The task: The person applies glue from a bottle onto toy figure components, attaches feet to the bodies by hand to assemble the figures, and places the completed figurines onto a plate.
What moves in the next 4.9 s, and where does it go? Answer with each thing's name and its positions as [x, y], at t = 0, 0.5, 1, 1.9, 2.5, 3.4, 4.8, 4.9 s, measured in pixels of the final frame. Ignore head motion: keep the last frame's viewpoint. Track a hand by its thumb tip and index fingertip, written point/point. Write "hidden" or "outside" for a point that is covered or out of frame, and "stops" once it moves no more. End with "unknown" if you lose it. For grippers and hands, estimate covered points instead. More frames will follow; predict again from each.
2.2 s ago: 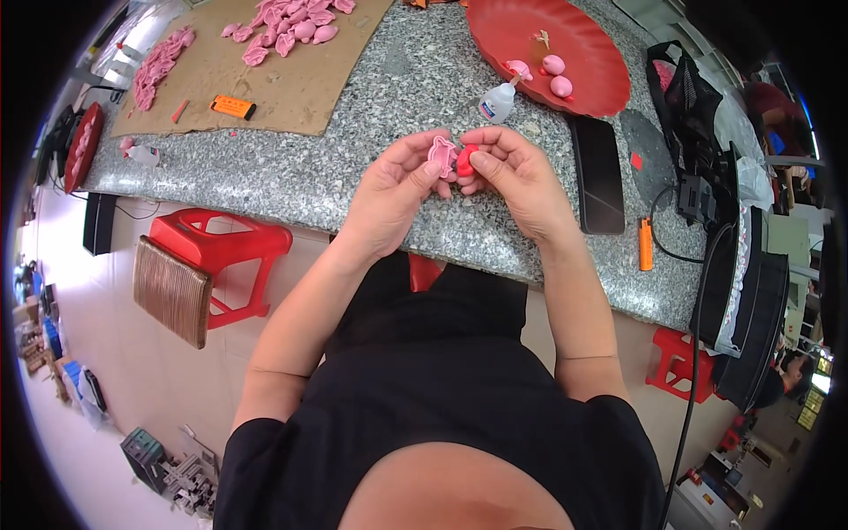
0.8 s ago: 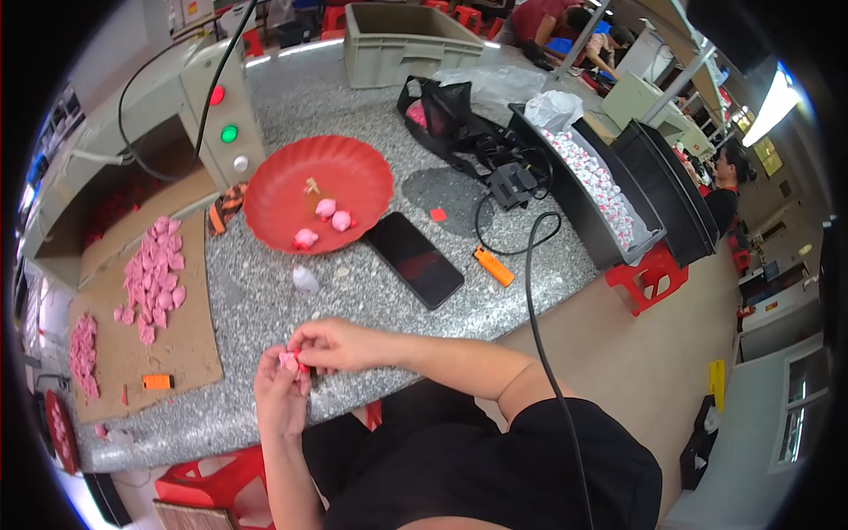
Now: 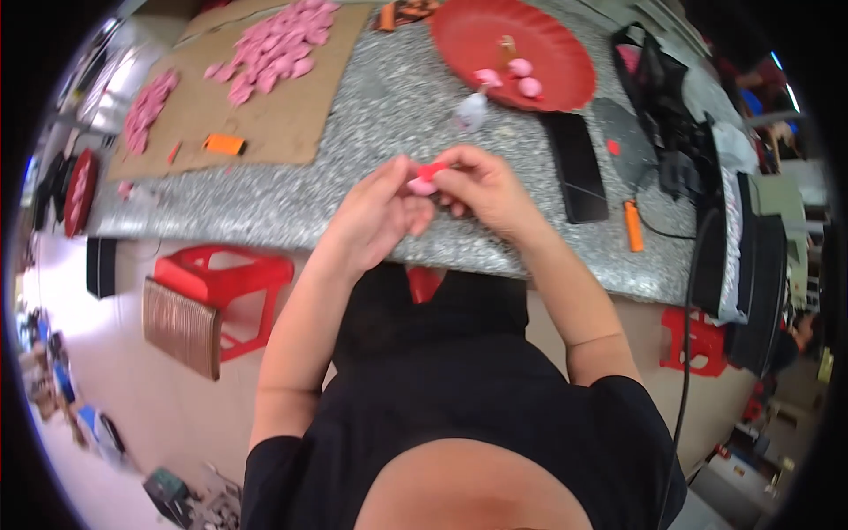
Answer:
hollow pink toy body half: [421, 185] [416, 180] [416, 180] [397, 158] [396, 163] [400, 167] stops
red toy feet: [429, 171] [418, 170] [417, 171] [383, 163] [381, 166] [385, 168] stops
translucent white glue bottle: [470, 111] [470, 111] [470, 111] [490, 105] [479, 126] [468, 155] hidden hidden
left hand: [403, 166]/[423, 177] [413, 187]/[416, 174] [409, 181]/[414, 167] [363, 152]/[386, 138] [366, 156]/[393, 148] stops
right hand: [433, 177]/[430, 174] [424, 185]/[421, 177] [422, 189]/[421, 174] [494, 112]/[492, 94] [487, 125]/[480, 112] [455, 164]/[473, 141] unknown

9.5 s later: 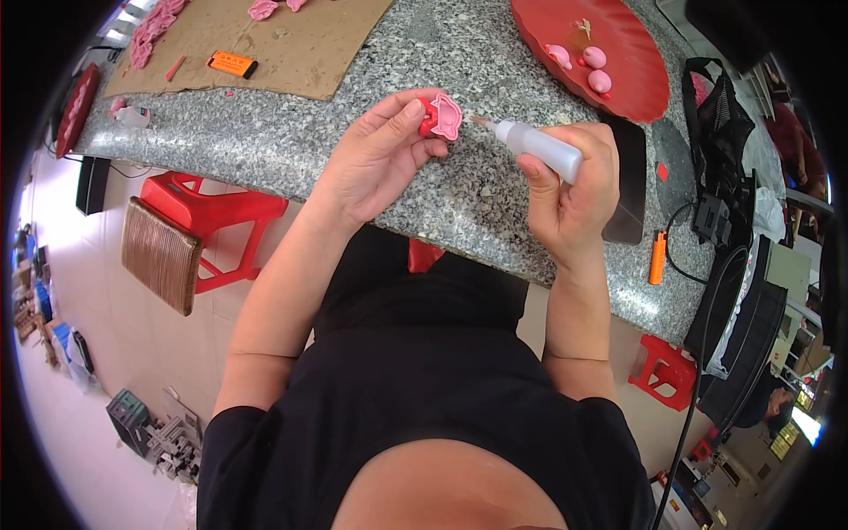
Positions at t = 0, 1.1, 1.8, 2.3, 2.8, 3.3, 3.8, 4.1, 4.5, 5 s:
translucent white glue bottle: [539, 148] [534, 151] [532, 153] [534, 153] [532, 153] [524, 154] [519, 154] [519, 154] [531, 152] [536, 151]
right hand: [512, 152]/[553, 127] [507, 156]/[546, 131] [504, 159]/[539, 136] [505, 159]/[542, 137] [503, 157]/[542, 135] [497, 161]/[534, 136] [492, 162]/[528, 136] [493, 161]/[530, 137] [504, 156]/[538, 134] [509, 156]/[544, 133]

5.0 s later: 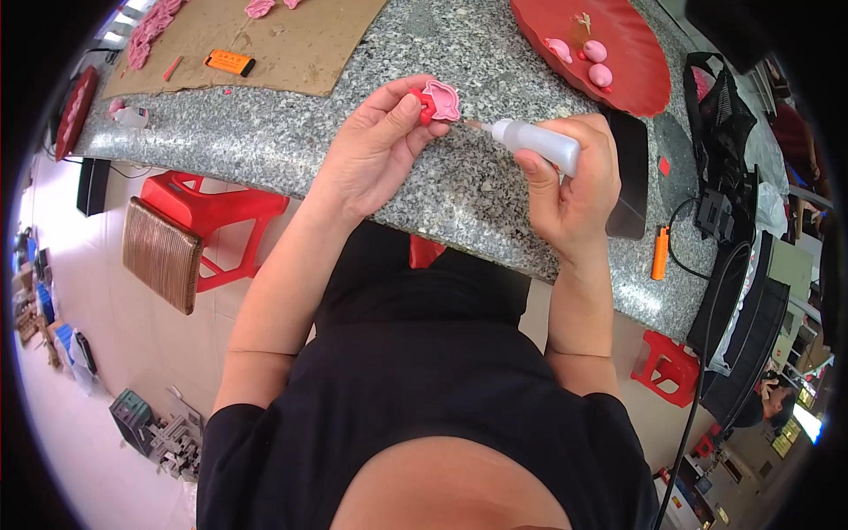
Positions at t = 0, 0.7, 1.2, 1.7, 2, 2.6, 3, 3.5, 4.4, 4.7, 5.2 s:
hollow pink toy body half: [444, 99] [447, 103] [449, 103] [450, 104] [451, 106] [454, 111] [454, 111] [455, 113] [450, 105] [438, 95] [441, 93]
red toy feet: [425, 106] [429, 108] [432, 110] [435, 113] [435, 114] [437, 117] [437, 116] [438, 118] [433, 112] [422, 104] [429, 106]
translucent white glue bottle: [537, 143] [522, 146] [539, 140] [528, 139] [522, 139] [533, 130] [532, 132] [540, 127] [600, 106] [594, 104] [572, 116]

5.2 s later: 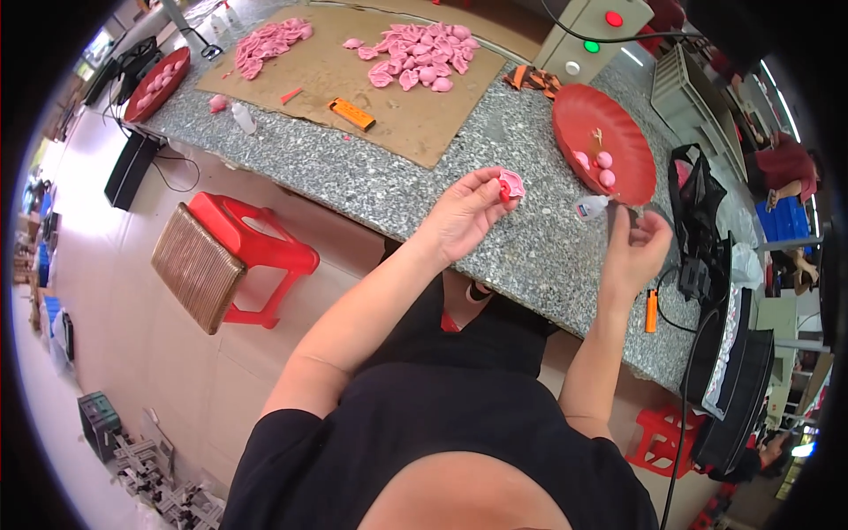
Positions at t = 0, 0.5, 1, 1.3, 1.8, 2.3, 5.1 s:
hollow pink toy body half: [513, 184] [450, 182] [477, 186] [520, 207] [524, 212] [522, 212] [506, 236]
red toy feet: [504, 192] [443, 194] [472, 197] [514, 218] [519, 220] [517, 221] [498, 240]
rounded pink toy body half: [408, 78] [400, 77] [519, 144] [547, 197] [529, 205] [525, 206] [513, 230]
left hand: [493, 180]/[502, 171] [426, 185]/[442, 167] [458, 189]/[471, 173] [503, 209]/[515, 194] [509, 214]/[519, 195] [510, 214]/[519, 194] [506, 244]/[504, 219]
right hand: [609, 206]/[635, 202] [415, 82]/[403, 73] [532, 147]/[521, 135] [554, 204]/[550, 186] [532, 215]/[532, 193] [526, 217]/[529, 195] [508, 244]/[516, 227]

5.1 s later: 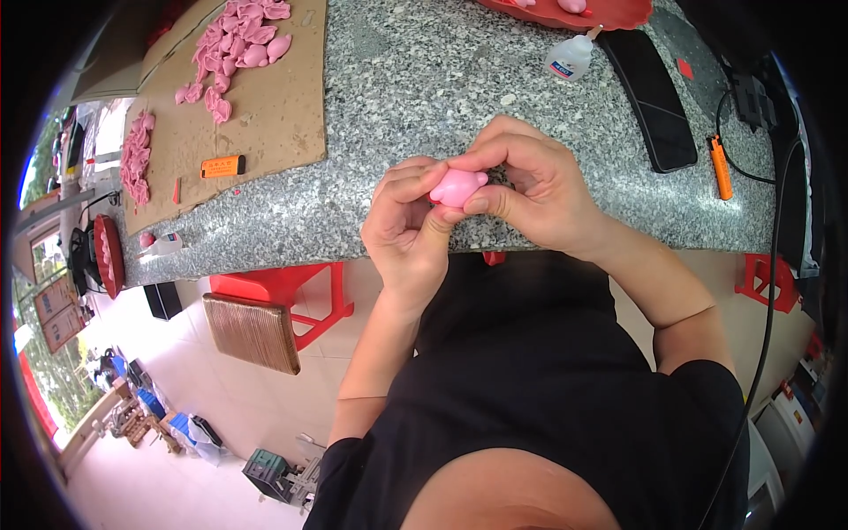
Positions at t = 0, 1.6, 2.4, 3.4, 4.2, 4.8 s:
hollow pink toy body half: [457, 195] [453, 182] [463, 169] [462, 167] [472, 157] [460, 150]
red toy feet: [448, 209] hidden [476, 192] [466, 165] [460, 137] [444, 129]
rounded pink toy body half: [458, 185] [453, 174] [461, 161] [475, 165] [477, 159] [464, 149]
left hand: [464, 205]/[440, 171] [446, 186]/[429, 159] [460, 173]/[449, 143] [440, 159]/[451, 155] [443, 149]/[457, 143] [436, 141]/[460, 158]
right hand: [466, 204]/[464, 173] [461, 194]/[462, 170] [467, 168]/[470, 158] [485, 152]/[466, 160] [487, 129]/[477, 164] [484, 131]/[469, 143]

